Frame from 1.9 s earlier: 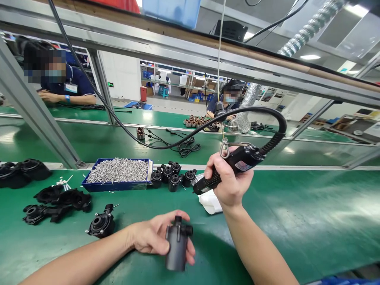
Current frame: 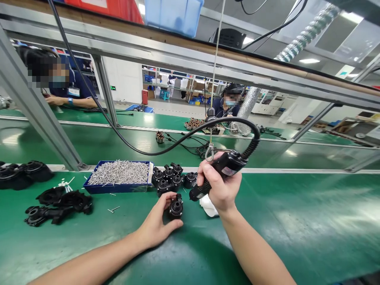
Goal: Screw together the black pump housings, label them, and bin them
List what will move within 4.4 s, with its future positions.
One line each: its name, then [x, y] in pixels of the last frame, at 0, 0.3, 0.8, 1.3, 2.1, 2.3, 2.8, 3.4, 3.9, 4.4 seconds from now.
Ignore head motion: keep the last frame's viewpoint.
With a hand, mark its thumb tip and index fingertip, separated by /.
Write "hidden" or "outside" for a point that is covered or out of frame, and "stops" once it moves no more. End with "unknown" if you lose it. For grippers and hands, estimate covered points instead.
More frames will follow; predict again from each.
black electric screwdriver: [218, 172] [205, 171] [200, 172] [196, 172] [190, 180] [188, 179] [186, 182] [198, 175] [191, 176] [187, 174]
left hand: [179, 218]/[177, 198] [181, 216]/[176, 206] [182, 216]/[175, 206] [182, 218]/[174, 206] [183, 220]/[178, 207] [183, 219]/[179, 204] [183, 220]/[178, 206] [183, 223]/[178, 208] stops
right hand: [204, 164]/[211, 163] [192, 163]/[198, 164] [184, 165]/[192, 166] [180, 165]/[190, 165] [173, 172]/[180, 173] [170, 176]/[177, 176] [168, 180]/[174, 180] [184, 165]/[192, 164] [176, 167]/[184, 166] [171, 169]/[180, 169]

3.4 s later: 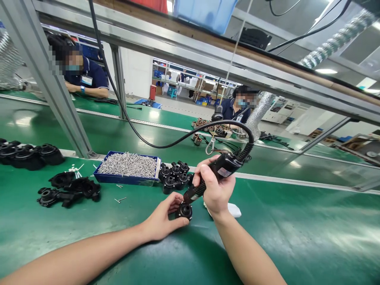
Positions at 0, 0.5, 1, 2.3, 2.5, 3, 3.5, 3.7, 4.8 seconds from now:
black electric screwdriver: [214, 176] [205, 174] [203, 172] [214, 177] [214, 178] [223, 179] [232, 152] [229, 154] [209, 156]
black pump housing: [185, 211] [185, 211] [185, 211] [180, 203] [180, 203] [179, 203] [179, 202] [187, 241] [181, 195]
left hand: [189, 221]/[184, 205] [189, 222]/[183, 206] [191, 223]/[183, 204] [185, 210]/[179, 200] [185, 209]/[179, 200] [185, 210]/[178, 200] [183, 212]/[179, 194] [179, 241]/[191, 223] [173, 204]/[184, 199]
right hand: [201, 164]/[207, 164] [191, 165]/[199, 165] [186, 166]/[193, 168] [196, 170]/[202, 172] [193, 173]/[197, 175] [191, 172]/[196, 174] [216, 150]/[222, 150] [214, 151]/[220, 150] [216, 185]/[216, 173]

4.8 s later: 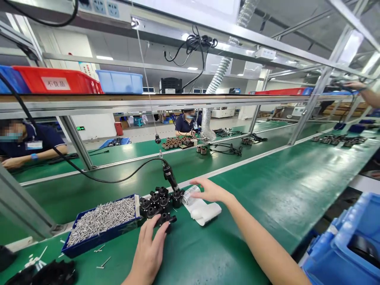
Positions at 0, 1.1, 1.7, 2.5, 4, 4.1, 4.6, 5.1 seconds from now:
white strip of labels: [202, 211] [197, 203] [197, 205] [197, 205] [197, 205] [197, 206] [202, 210] [196, 216]
small silver label: hidden hidden hidden hidden hidden hidden [196, 187] [191, 194]
left hand: [161, 235]/[168, 225] [198, 208]/[197, 204] [197, 203]/[197, 207] [195, 202]/[196, 202] [194, 199]/[193, 210] [195, 199]/[193, 211] [204, 213]/[199, 205] [167, 229]/[175, 223]
right hand: [192, 195]/[189, 184] [204, 205]/[203, 202] [203, 201]/[203, 202] [202, 198]/[203, 199] [200, 195]/[197, 181] [199, 197]/[195, 179] [200, 187]/[203, 173] [195, 194]/[194, 186]

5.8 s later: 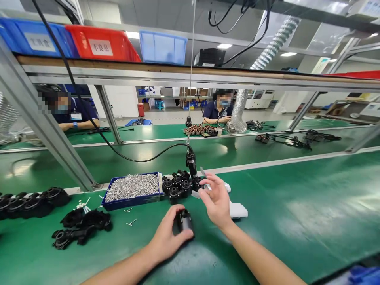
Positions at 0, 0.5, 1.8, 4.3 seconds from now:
black pump housing: [184, 222] [180, 220] [178, 215] hidden
small silver label: [195, 194] [186, 214] [179, 222] hidden
small silver label: [207, 187] [189, 184] [180, 199] hidden
small silver label: [202, 171] [193, 180] [183, 190] hidden
left hand: [189, 229]/[186, 211] [184, 224]/[178, 207] [184, 221]/[177, 203] [180, 198]/[181, 191]
right hand: [201, 189]/[205, 180] [191, 209]/[195, 185] [187, 219]/[183, 199] unknown

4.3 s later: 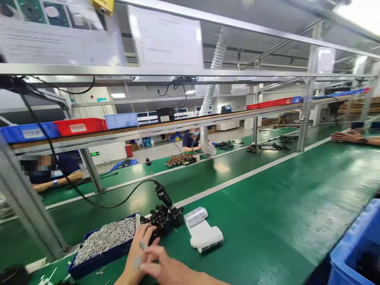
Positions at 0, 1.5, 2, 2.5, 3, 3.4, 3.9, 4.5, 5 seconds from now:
black pump housing: [149, 234] [140, 251] [143, 253] [143, 253] [143, 252] [140, 250] [136, 255] outside outside
black pump housing: [164, 224] [164, 224] [164, 224] [164, 224] [164, 224] [164, 224] [164, 224] [160, 239] [155, 251]
small silver label: hidden [153, 225] [157, 227] [158, 223] [159, 220] [160, 217] [151, 224] [162, 211] [156, 231]
left hand: [155, 238]/[157, 230] [152, 260]/[148, 241] [155, 260]/[153, 243] [155, 260]/[153, 243] [155, 260]/[153, 242] [152, 257]/[150, 240] [149, 261]/[151, 252] [151, 254]/[150, 241] [153, 269]/[151, 237]

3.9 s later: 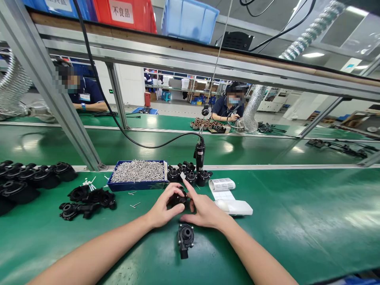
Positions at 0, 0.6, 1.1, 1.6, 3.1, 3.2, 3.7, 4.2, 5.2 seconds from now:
black pump housing: [177, 200] [169, 236] stops
black pump housing: [191, 179] [187, 190] [183, 198] [180, 197] [180, 197] [180, 197] [182, 198] [189, 222] [189, 222]
white strip of labels: [231, 205] [231, 205] [231, 205] [231, 205] [231, 205] [231, 205] [231, 205] [231, 205] [220, 193]
small silver label: [183, 176] [199, 169] [191, 185] [181, 205] [179, 202] [179, 203] hidden hidden hidden
left hand: [183, 206]/[183, 199] [185, 201]/[180, 189] [185, 212]/[182, 186] [182, 202]/[182, 189] [181, 203]/[183, 188] [182, 202]/[183, 188] [182, 206]/[185, 191] [178, 193]/[185, 191] [213, 191]/[216, 190]
right hand: [184, 212]/[183, 179] [193, 183]/[197, 171] [190, 184]/[193, 176] [181, 197]/[189, 205] [179, 199]/[185, 205] [180, 199]/[185, 205] [176, 203]/[184, 184] [213, 217]/[205, 191] [225, 192]/[223, 188]

